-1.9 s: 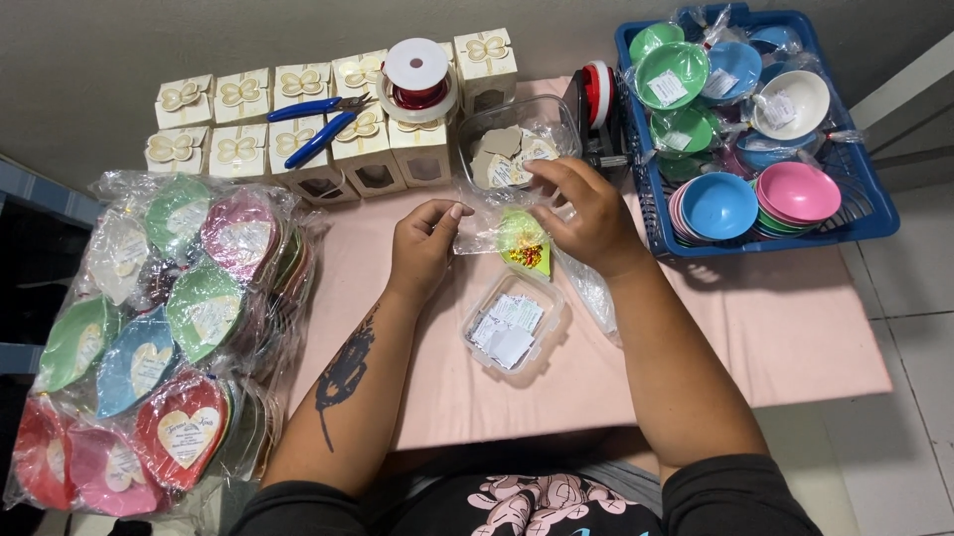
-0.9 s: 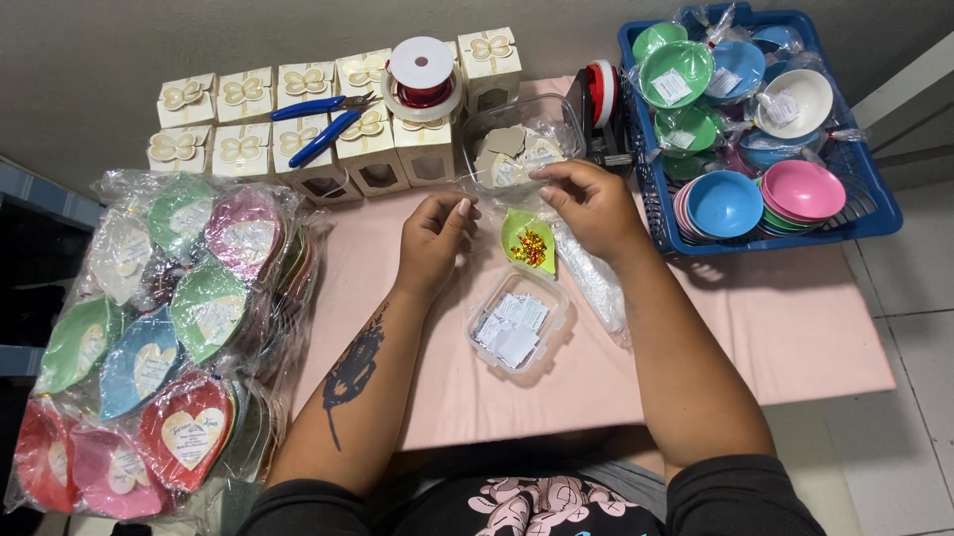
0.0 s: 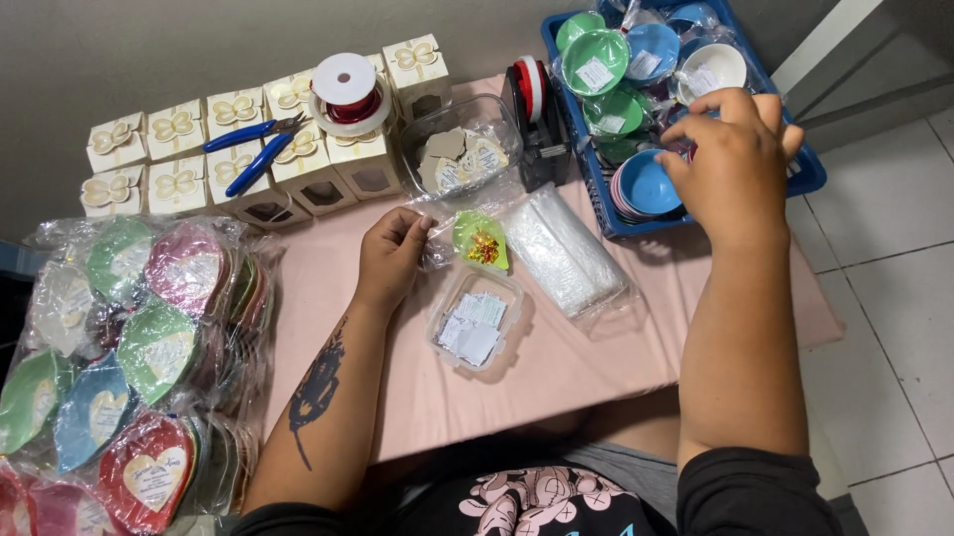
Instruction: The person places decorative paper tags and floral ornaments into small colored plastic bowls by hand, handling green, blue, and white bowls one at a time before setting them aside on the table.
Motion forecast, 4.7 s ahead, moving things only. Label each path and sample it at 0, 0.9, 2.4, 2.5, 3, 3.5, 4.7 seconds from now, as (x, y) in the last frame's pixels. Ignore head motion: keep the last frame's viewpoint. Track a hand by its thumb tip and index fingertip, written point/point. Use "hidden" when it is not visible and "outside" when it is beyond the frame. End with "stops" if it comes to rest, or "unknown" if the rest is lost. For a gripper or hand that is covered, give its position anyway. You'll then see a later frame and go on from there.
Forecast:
clear plastic bag: (462, 231) (467, 233) (463, 206) (464, 207) (463, 211) (462, 216) (447, 209)
small blue plastic bowl: (650, 183) (652, 190) (461, 202) (459, 204) (444, 218) (443, 226) (416, 217)
left hand: (429, 221)/(430, 230) (437, 225)/(432, 239) (437, 214)/(436, 196) (440, 213)/(432, 194) (441, 215)/(432, 197) (441, 219)/(439, 195) (412, 203)/(413, 191)
right hand: (660, 162)/(670, 144) (658, 167)/(671, 160) (494, 174)/(494, 177) (490, 180)/(488, 179) (494, 179)/(485, 184) (478, 201)/(483, 196) (478, 342)/(466, 325)

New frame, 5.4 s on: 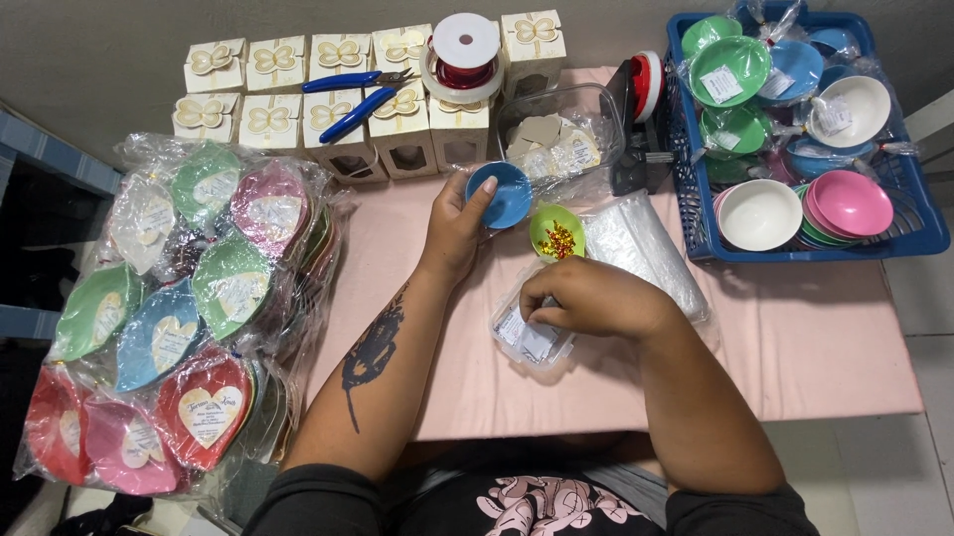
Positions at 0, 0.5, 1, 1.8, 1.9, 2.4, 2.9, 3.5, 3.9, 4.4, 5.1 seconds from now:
clear plastic bag: (525, 192) (527, 191) (526, 193) (538, 186) (539, 186) (542, 201) (532, 204) (536, 209) (537, 204) (521, 197) (470, 181)
small blue plastic bowl: (498, 195) (500, 195) (499, 197) (498, 200) (500, 200) (507, 208) (510, 209) (522, 212) (517, 207) (496, 212) (471, 198)
small white paper tag: hidden (568, 273) (574, 196) (592, 177) (590, 180) (574, 196) (546, 201) (525, 215) (519, 208) hidden hidden
left hand: (493, 178)/(494, 168) (497, 179)/(498, 171) (497, 180)/(499, 174) (497, 178)/(504, 177) (500, 176)/(506, 176) (509, 182)/(510, 189) (516, 190)/(515, 197) (528, 208)/(517, 195) (548, 245)/(531, 173) (521, 215)/(506, 182) (422, 179)/(471, 165)
right hand: (533, 323)/(528, 320) (565, 258)/(555, 257) (586, 205)/(584, 193) (604, 178)/(596, 176) (598, 184)/(591, 182) (593, 199)/(586, 180) (579, 201)/(565, 187) (561, 199)/(563, 189) (562, 190)/(558, 189) (541, 225)/(553, 194) (515, 251)/(500, 209)

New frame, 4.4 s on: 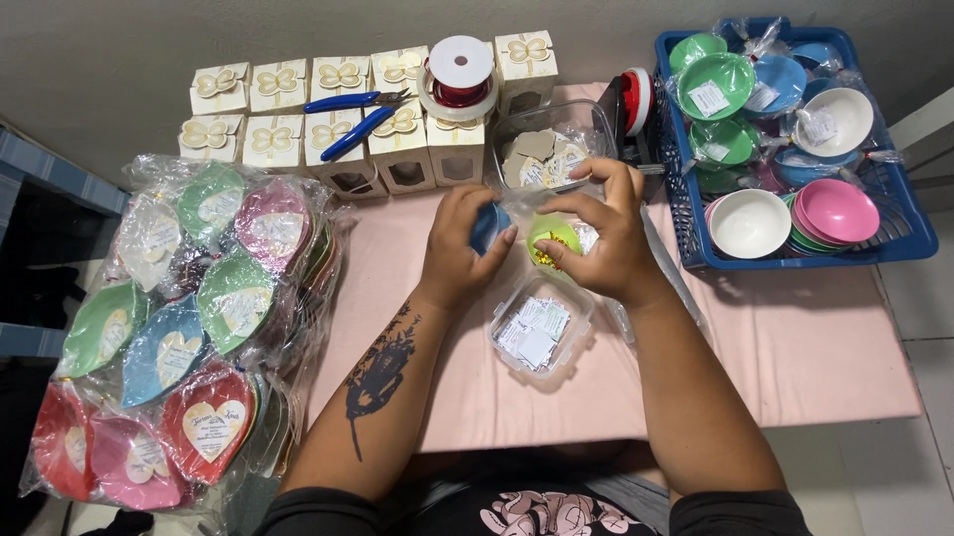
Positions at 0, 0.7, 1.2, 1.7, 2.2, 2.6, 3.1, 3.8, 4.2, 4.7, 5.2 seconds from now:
clear plastic bag: (513, 213) (463, 198) (468, 205) (505, 220) (510, 231) (510, 231) (514, 233) (500, 225) (499, 221) (499, 224) (507, 218)
small blue plastic bowl: (489, 228) (465, 214) (469, 218) (497, 235) (501, 240) (500, 239) (504, 243) (484, 236) (479, 234) (492, 231) (497, 224)
left hand: (514, 231)/(498, 198) (416, 197)/(464, 182) (430, 210)/(479, 186) (484, 213)/(517, 194) (524, 248)/(528, 198) (523, 247)/(526, 214) (525, 251)/(534, 228) (515, 222)/(520, 216) (508, 212)/(512, 212) (487, 203)/(513, 206) (502, 243)/(507, 194)
right hand: (533, 240)/(543, 210) (507, 266)/(492, 226) (502, 267)/(490, 219) (507, 251)/(504, 214) (516, 228)/(510, 218) (525, 230)/(554, 206) (526, 221)/(532, 222) (516, 231)/(518, 226) (513, 232)/(510, 228) (506, 236)/(500, 227) (519, 234)/(515, 220)

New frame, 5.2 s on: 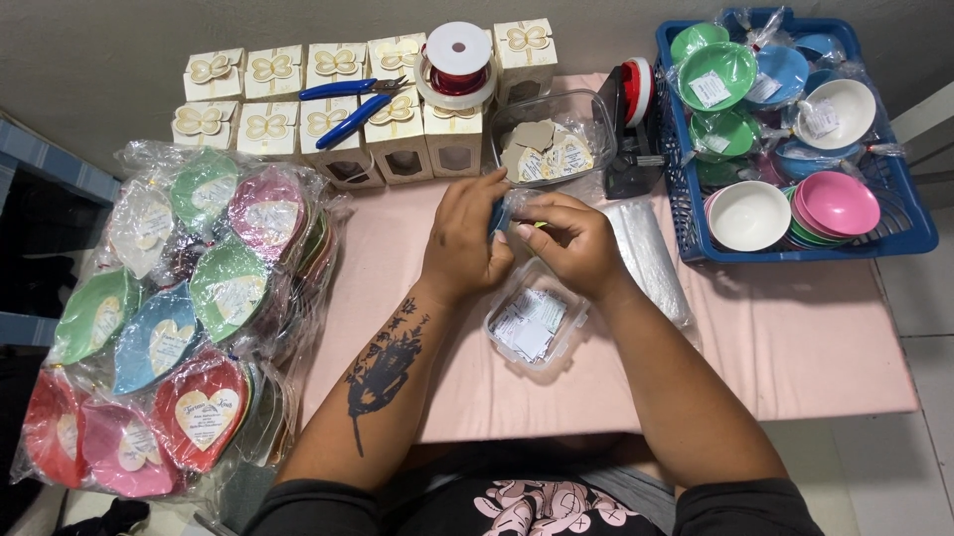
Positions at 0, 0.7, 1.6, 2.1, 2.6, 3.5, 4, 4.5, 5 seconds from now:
clear plastic bag: (507, 213) (524, 214) (520, 224) (511, 223) (509, 228) (496, 238) (498, 238) (508, 228) (502, 207)
small blue plastic bowl: (496, 219) (517, 222) (510, 231) (499, 231) (503, 233) (491, 241) (493, 241) (501, 234) (495, 207)
left hand: (501, 238)/(507, 188) (518, 234)/(524, 190) (516, 234)/(526, 203) (512, 231)/(514, 207) (518, 234)/(521, 209) (512, 247)/(519, 231) (515, 245)/(519, 227) (522, 227)/(523, 198) (486, 203)/(486, 175)
right hand: (518, 229)/(515, 214) (529, 210)/(537, 190) (534, 217)/(531, 202) (526, 219)/(528, 195) (528, 221)/(520, 214) (518, 237)/(511, 238) (513, 236)/(513, 236) (527, 214)/(522, 204) (540, 202)/(534, 198)

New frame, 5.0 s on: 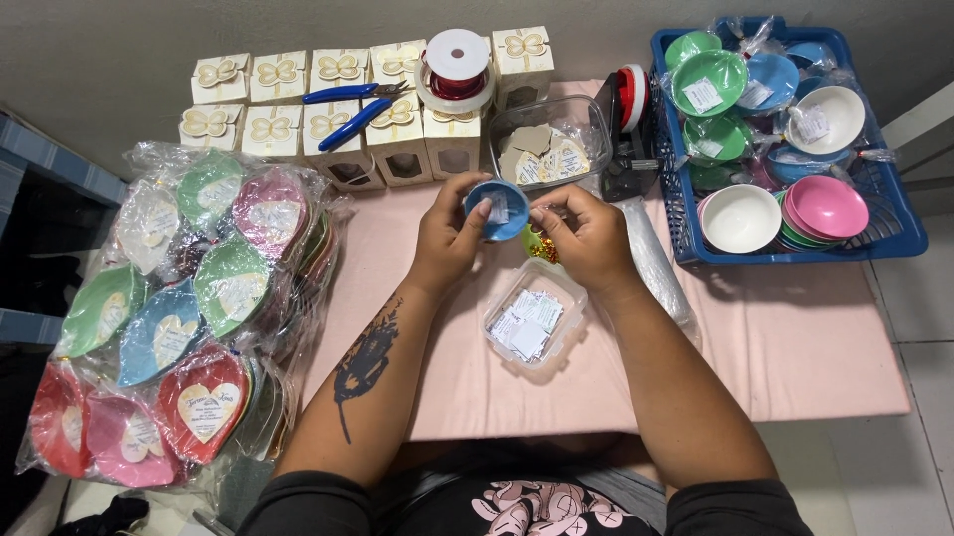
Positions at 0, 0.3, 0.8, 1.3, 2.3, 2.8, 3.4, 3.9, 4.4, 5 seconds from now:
clear plastic bag: (502, 210) (511, 200) (531, 191) (494, 221) (510, 219) (506, 200) (492, 247) (489, 260) (498, 257) (492, 236)
small blue plastic bowl: (496, 210) (508, 200) (528, 189) (491, 219) (506, 221) (500, 197) (487, 252) (485, 263) (493, 263) (485, 245)
small white paper tag: (496, 208) (505, 212) (522, 195) (491, 231) (494, 214) (495, 204) hidden hidden hidden (480, 255)
left hand: (487, 206)/(487, 179) (484, 210)/(496, 184) (446, 185)/(478, 167) (441, 176)/(509, 182) (523, 231)/(521, 198) (518, 217)/(519, 219) (514, 253)/(508, 231) (515, 252)/(513, 240) (518, 248)/(517, 247) (509, 219)/(506, 223)
right hand: (540, 206)/(534, 202) (547, 201)/(543, 195) (567, 195)/(567, 196) (530, 220)/(525, 219) (532, 218)/(523, 218) (535, 213)/(529, 212) (515, 234)/(509, 236) (517, 229)/(509, 234) (524, 223)/(514, 224) (579, 186)/(569, 181)

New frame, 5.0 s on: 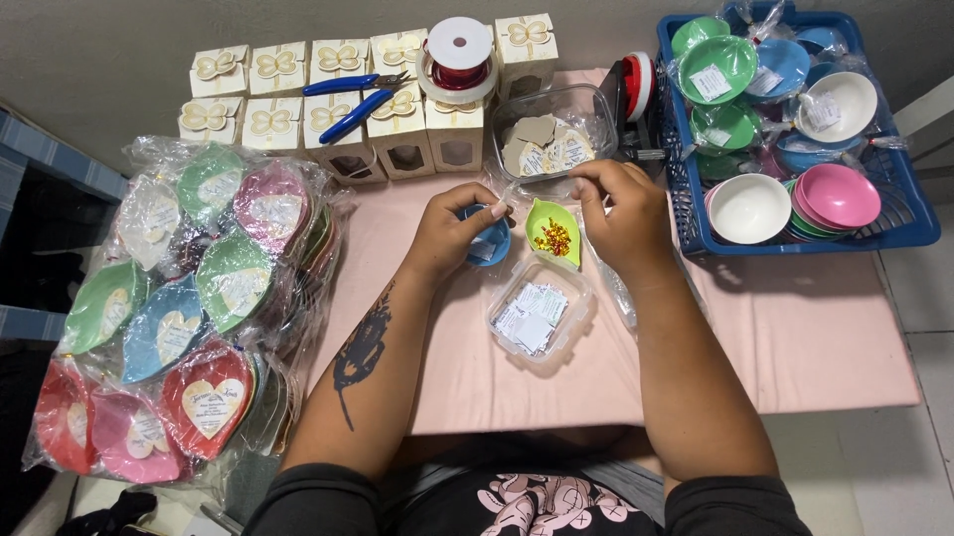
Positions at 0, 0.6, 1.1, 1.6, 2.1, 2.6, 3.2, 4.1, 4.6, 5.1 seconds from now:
clear plastic bag: (493, 229) (495, 238) (498, 238) (499, 241) (499, 241) (497, 243) (505, 248) stops
small blue plastic bowl: (486, 238) (489, 245) (492, 246) (493, 246) (493, 247) (493, 249) (497, 256) stops
small white paper tag: (481, 249) (485, 257) (487, 257) (488, 258) (489, 259) (488, 261) (493, 266) hidden hidden hidden
gold twist tie: hidden hidden hidden hidden hidden (549, 234) (533, 230) stops
left hand: (510, 212)/(508, 216) (516, 225)/(514, 225) (518, 226)/(515, 225) (518, 229)/(518, 226) (518, 231)/(516, 228) (516, 231)/(515, 230) (525, 237)/(524, 237) (534, 237)/(527, 217) (529, 236)/(520, 224) (526, 236)/(518, 226)
right hand: (581, 178)/(571, 173) (564, 235)/(562, 229) (565, 229)/(563, 223) (551, 239)/(549, 233) (556, 235)/(555, 230) (549, 229)/(547, 222) (534, 225)/(526, 215) (529, 230)/(523, 218) (526, 231)/(521, 191) (530, 226)/(525, 211)

